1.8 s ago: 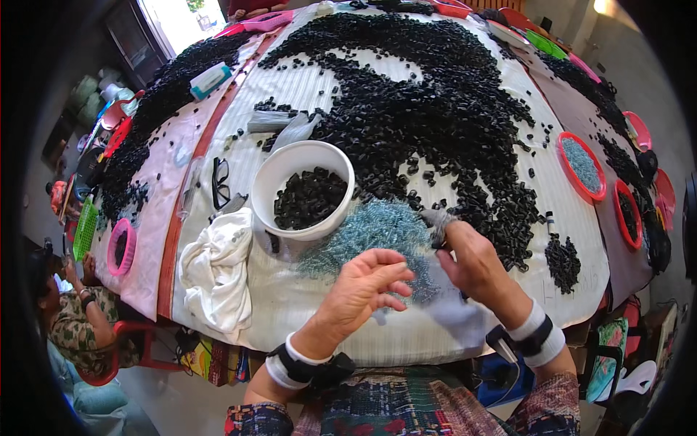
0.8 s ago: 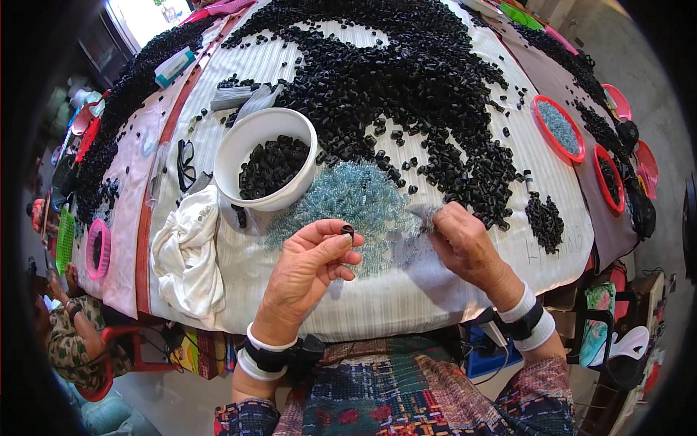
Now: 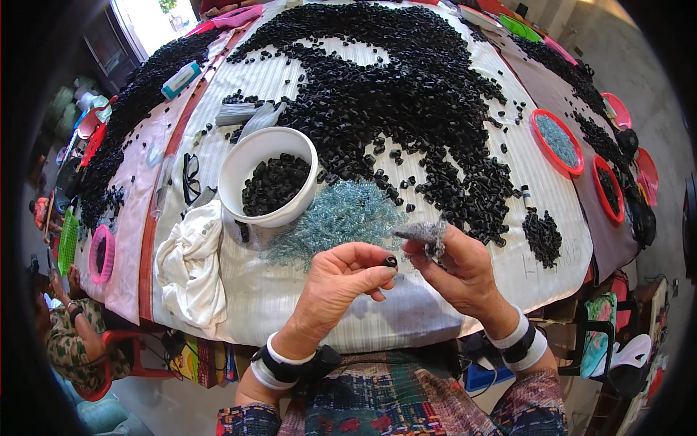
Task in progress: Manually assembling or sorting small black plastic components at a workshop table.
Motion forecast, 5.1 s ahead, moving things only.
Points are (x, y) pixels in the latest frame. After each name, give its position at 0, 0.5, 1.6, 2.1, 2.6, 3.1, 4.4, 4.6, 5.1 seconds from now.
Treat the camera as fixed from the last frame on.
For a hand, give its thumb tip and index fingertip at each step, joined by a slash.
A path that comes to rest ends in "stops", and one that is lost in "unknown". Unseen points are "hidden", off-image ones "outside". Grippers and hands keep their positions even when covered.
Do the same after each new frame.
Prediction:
small black plastic insert: hidden hidden hidden (423, 247) (404, 258) (400, 257) hidden hidden hidden
left hand: (388, 270)/(389, 258) (390, 275)/(387, 259) (374, 269)/(375, 257) (388, 274)/(389, 261) (399, 277)/(398, 263) (394, 272)/(393, 261) (394, 271)/(394, 257) (391, 267)/(394, 256) (387, 263)/(392, 261)
right hand: (420, 260)/(410, 234) (412, 270)/(396, 245) (440, 242)/(433, 229) (428, 255)/(424, 222) (410, 267)/(413, 234) (407, 264)/(409, 243) (412, 265)/(406, 245) (414, 270)/(403, 244) (386, 285)/(393, 248)

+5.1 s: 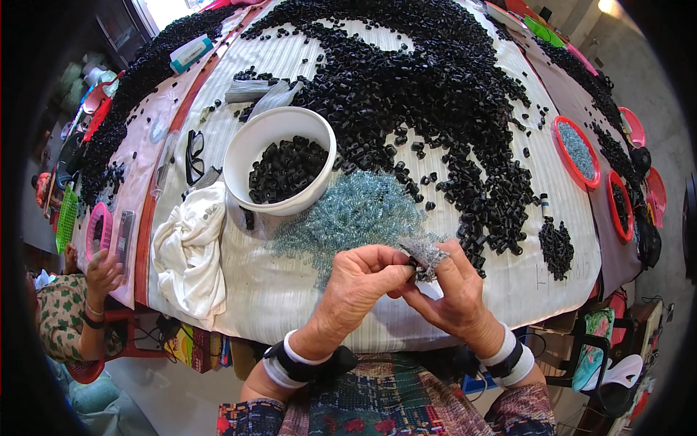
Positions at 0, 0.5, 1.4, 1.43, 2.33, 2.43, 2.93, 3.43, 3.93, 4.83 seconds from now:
left hand: (405, 264)/(410, 262) (408, 270)/(413, 269) (404, 280)/(409, 284) (404, 280)/(409, 284) (258, 172)/(283, 172) (293, 199)/(316, 201) (379, 263)/(391, 265) (372, 261)/(383, 262) (381, 260)/(391, 261) (395, 263)/(396, 259)
right hand: (401, 287)/(415, 249) (408, 282)/(427, 265) (400, 294)/(426, 282) (400, 294)/(424, 281) (455, 248)/(452, 232) (455, 244)/(451, 229) (450, 227)/(446, 209) (442, 223)/(429, 202) (438, 218)/(428, 203) (437, 252)/(435, 233)

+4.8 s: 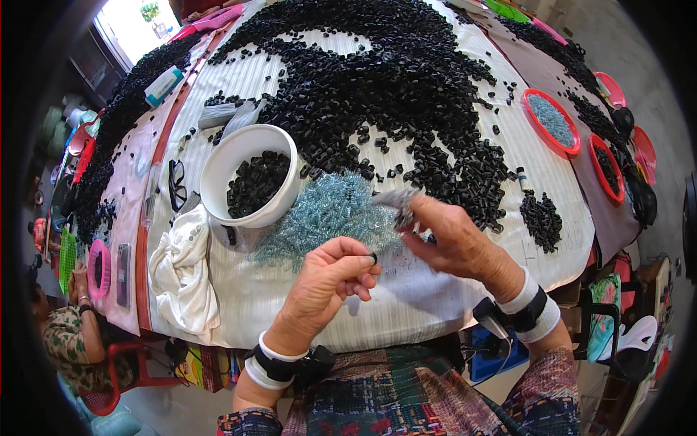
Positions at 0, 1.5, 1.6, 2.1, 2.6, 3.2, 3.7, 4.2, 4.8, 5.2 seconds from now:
small black plastic cap: (372, 258) (381, 269) (379, 270) (376, 265) (367, 266) (383, 269) (388, 275) (390, 271) (387, 275) (392, 270)
small black plastic insert: hidden hidden hidden hidden hidden (405, 249) (392, 270) hidden hidden hidden
left hand: (367, 258)/(368, 255) (378, 278)/(378, 262) (376, 277)/(375, 260) (373, 274)/(378, 261) (361, 273)/(367, 261) (377, 278)/(381, 266) (385, 286)/(387, 267) (383, 280)/(387, 269) (377, 277)/(384, 270) (381, 270)/(388, 268)
right hand: (408, 242)/(402, 224) (401, 276)/(390, 257) (400, 276)/(389, 259) (422, 246)/(411, 224) (433, 236)/(422, 223) (421, 255)/(405, 235) (413, 277)/(414, 268) (408, 282)/(414, 275) (381, 297)/(397, 273) (390, 282)/(404, 268)

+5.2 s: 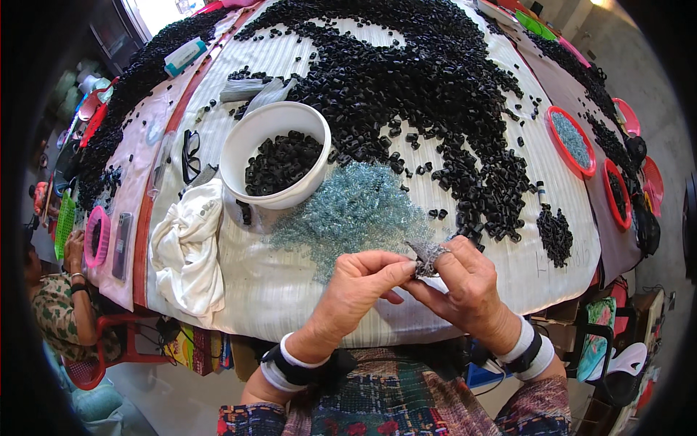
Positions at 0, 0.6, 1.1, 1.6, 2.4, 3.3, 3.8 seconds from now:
small black plastic cap: (417, 266) (410, 283) hidden hidden hidden hidden hidden
small black plastic cap: hidden hidden hidden hidden hidden (387, 243) (401, 252)
left hand: (407, 265)/(413, 263) (401, 279)/(408, 282) (260, 145)/(273, 152) (318, 221)/(328, 220) (390, 264)/(394, 262) (376, 238)/(393, 238) (399, 259)/(405, 247)
right hand: (413, 278)/(431, 265) (403, 301)/(422, 277) (437, 223)/(428, 207) (462, 212)/(457, 201) (464, 236)/(463, 213) (436, 222)/(427, 207) (443, 237)/(439, 218)

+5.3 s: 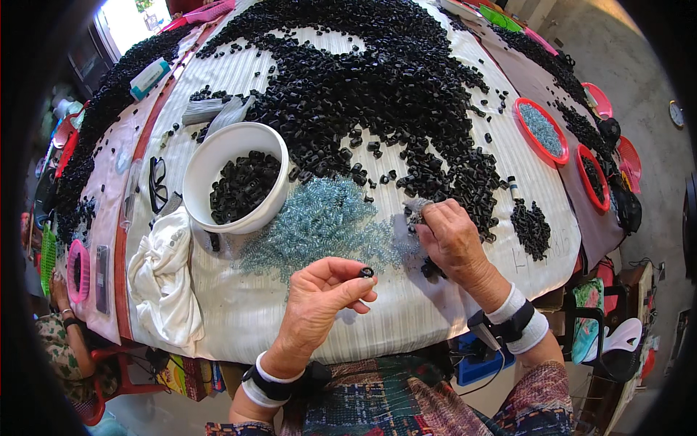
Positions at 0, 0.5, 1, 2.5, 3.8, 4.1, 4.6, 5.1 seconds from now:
small black plastic cap: (367, 272) (379, 272) (383, 278) (378, 264) (359, 270) (377, 278) (389, 267) (394, 262)
small black plastic insert: hidden hidden (404, 272) (382, 258) hidden hidden hidden hidden
left hand: (364, 280)/(363, 268) (378, 282)/(377, 271) (380, 288)/(380, 270) (380, 272)/(379, 261) (353, 271)/(359, 257) (369, 273)/(374, 268) (377, 273)/(384, 264) (380, 268)/(389, 266)
right hand: (424, 229)/(422, 218) (416, 225)/(412, 215) (420, 272)/(413, 244) (391, 255)/(396, 241) (360, 290)/(368, 262) (373, 286)/(383, 266) (384, 277)/(393, 257) (386, 268)/(387, 240)

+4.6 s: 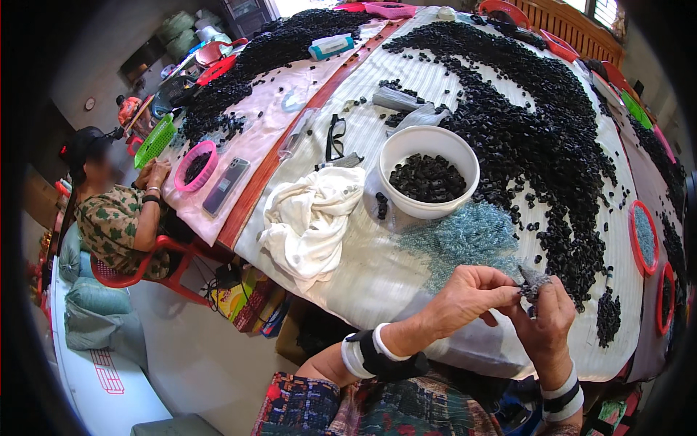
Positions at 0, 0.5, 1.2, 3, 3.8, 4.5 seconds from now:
small black plastic cap: hidden hidden hidden (501, 295) (486, 282) (494, 282)
left hand: (513, 291)/(516, 288) (516, 287)/(519, 290) (515, 281)/(518, 286) (495, 296)/(500, 292) (481, 281)/(486, 272) (489, 280)/(496, 272)
right hand: (511, 297)/(529, 283) (515, 291)/(530, 268) (515, 289)/(531, 274) (516, 285)/(510, 278) (512, 286)/(520, 273) (520, 283)/(525, 277)

